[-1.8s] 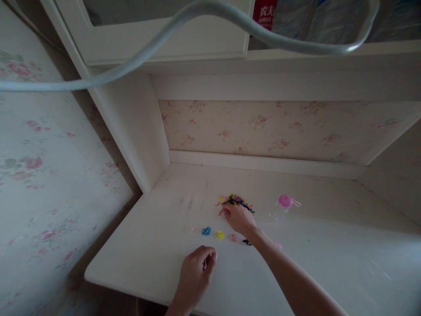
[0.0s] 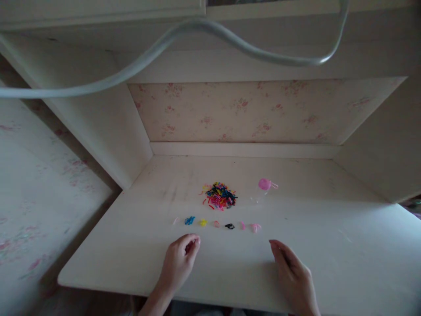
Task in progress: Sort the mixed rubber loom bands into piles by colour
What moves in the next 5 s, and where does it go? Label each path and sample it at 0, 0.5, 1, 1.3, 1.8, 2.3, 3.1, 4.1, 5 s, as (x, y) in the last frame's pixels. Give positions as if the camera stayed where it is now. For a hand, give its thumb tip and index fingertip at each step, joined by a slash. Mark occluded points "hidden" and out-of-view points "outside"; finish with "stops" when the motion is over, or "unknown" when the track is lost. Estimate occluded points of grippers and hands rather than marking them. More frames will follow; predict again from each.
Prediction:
coral-red loom band: hidden hidden (212, 206) (212, 206) (220, 223) (218, 221) hidden hidden hidden
left hand: (200, 240)/(202, 240) (212, 211)/(214, 210) (213, 210)/(213, 212) (213, 210)/(212, 213) (220, 222)/(219, 226) (194, 243)/(196, 242) (195, 251)/(199, 250) (196, 253)/(199, 253) (196, 254)/(200, 253)
right hand: (271, 247)/(267, 243) (270, 245)/(264, 242) (273, 244)/(266, 242) (273, 245)/(267, 242) (272, 244)/(266, 241) (263, 242)/(258, 242) (222, 205)/(223, 208) (229, 204)/(228, 207) (232, 202)/(230, 208)

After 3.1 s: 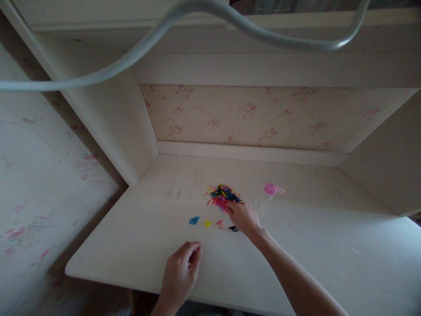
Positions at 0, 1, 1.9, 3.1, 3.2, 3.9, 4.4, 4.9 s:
coral-red loom band: hidden (230, 205) (236, 207) (224, 222) (224, 222) (224, 222) hidden hidden
coral-red loom band: hidden hidden (210, 202) (210, 202) (210, 202) (210, 204) (222, 221) (223, 222)
left hand: (200, 250)/(203, 250) (201, 253)/(204, 253) (201, 253)/(205, 253) (204, 237)/(206, 238) (208, 223)/(209, 225) (208, 205)/(207, 207) (221, 223)/(219, 226) (221, 224)/(220, 228)
right hand: (227, 207)/(227, 210) (234, 206)/(233, 209) (237, 204)/(235, 210) (262, 257)/(256, 259) (264, 258)/(258, 261) (266, 255)/(258, 255) stops

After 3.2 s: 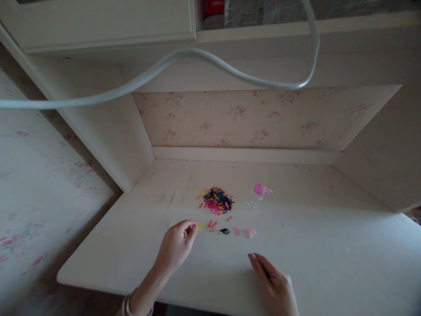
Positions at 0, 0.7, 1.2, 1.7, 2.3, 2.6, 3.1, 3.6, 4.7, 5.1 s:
coral-red loom band: (230, 219) (230, 219) (230, 219) (230, 219) (230, 219) (230, 219) (228, 218) (213, 224) hidden hidden
coral-red loom band: (201, 205) (201, 208) (212, 224) (213, 225) hidden hidden hidden hidden hidden hidden
left hand: (196, 226)/(198, 228) (198, 208)/(198, 211) (211, 226)/(209, 229) (210, 227)/(209, 231) (189, 244)/(178, 261) (190, 246)/(180, 264) (190, 245)/(180, 262) (191, 245)/(182, 262) (197, 205)/(197, 207) (205, 205)/(204, 207)
right hand: (251, 260)/(247, 263) (252, 257)/(247, 257) (252, 257)/(248, 262) (252, 257)/(247, 260) (245, 244)/(244, 254) (237, 218)/(235, 219) (232, 216)/(233, 222) (217, 224)/(220, 231) (248, 258)/(245, 258) (250, 256)/(246, 256)

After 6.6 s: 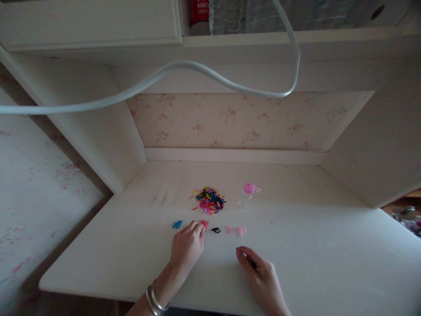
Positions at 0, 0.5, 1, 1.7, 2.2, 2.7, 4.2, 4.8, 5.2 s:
coral-red loom band: (195, 208) (195, 208) (195, 208) (198, 219) (202, 224) hidden hidden hidden hidden
coral-red loom band: hidden hidden hidden hidden hidden hidden (200, 200) (198, 199) (204, 222)
left hand: (202, 228)/(204, 232) (190, 249)/(193, 248) (184, 245)/(189, 247) (182, 246)/(188, 248) (185, 248)/(190, 248) (189, 247)/(192, 250) (201, 202)/(200, 206) (196, 200)/(197, 202) (201, 221)/(201, 223)
right hand: (239, 254)/(235, 252) (238, 254)/(234, 253) (200, 220)/(198, 212) (199, 220)/(201, 225) (206, 224)/(204, 229) (257, 255)/(255, 251) (255, 252)/(250, 249) stops

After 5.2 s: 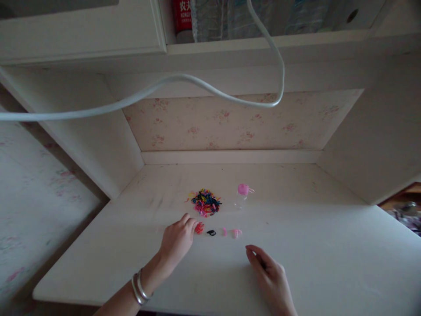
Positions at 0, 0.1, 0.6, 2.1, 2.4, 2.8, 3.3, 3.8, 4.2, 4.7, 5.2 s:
coral-red loom band: hidden hidden hidden (207, 209) (210, 206) (213, 204) (205, 212) (198, 225) hidden hidden hidden
left hand: (195, 223)/(195, 226) (195, 227)/(196, 230) (184, 237)/(187, 236) (161, 249)/(167, 246) (162, 249)/(168, 245) (163, 249)/(167, 245) (163, 248)/(168, 244) (162, 248)/(168, 245) (163, 248)/(168, 245) (167, 248)/(170, 245) (169, 249)/(171, 245)
right hand: (249, 253)/(245, 252) (249, 253)/(245, 252) (248, 254)/(245, 252) (210, 211)/(212, 213) (212, 206)/(212, 211) (214, 205)/(215, 208) (207, 213)/(208, 218) (201, 226)/(203, 233) (211, 228)/(210, 231) (266, 240)/(268, 238) (260, 243)/(259, 240)

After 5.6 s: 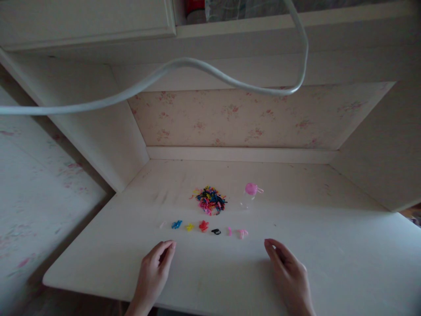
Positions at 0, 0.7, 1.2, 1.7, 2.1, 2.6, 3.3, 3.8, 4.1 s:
coral-red loom band: hidden hidden (205, 196) (202, 194) (199, 208) (202, 225) hidden hidden hidden
left hand: (174, 247)/(176, 244) (208, 204)/(207, 205) (207, 199)/(206, 201) (203, 195)/(204, 197) (199, 211)/(201, 210) (199, 229)/(203, 226) (185, 243)/(187, 235) (157, 246)/(159, 242) (156, 248)/(158, 244)
right hand: (266, 246)/(265, 244) (267, 242)/(265, 242) (268, 241)/(265, 242) (268, 241)/(264, 241) (267, 242)/(265, 240) (267, 242)/(264, 242) (266, 242)/(265, 240) (245, 233)/(244, 236) (225, 207)/(222, 210)

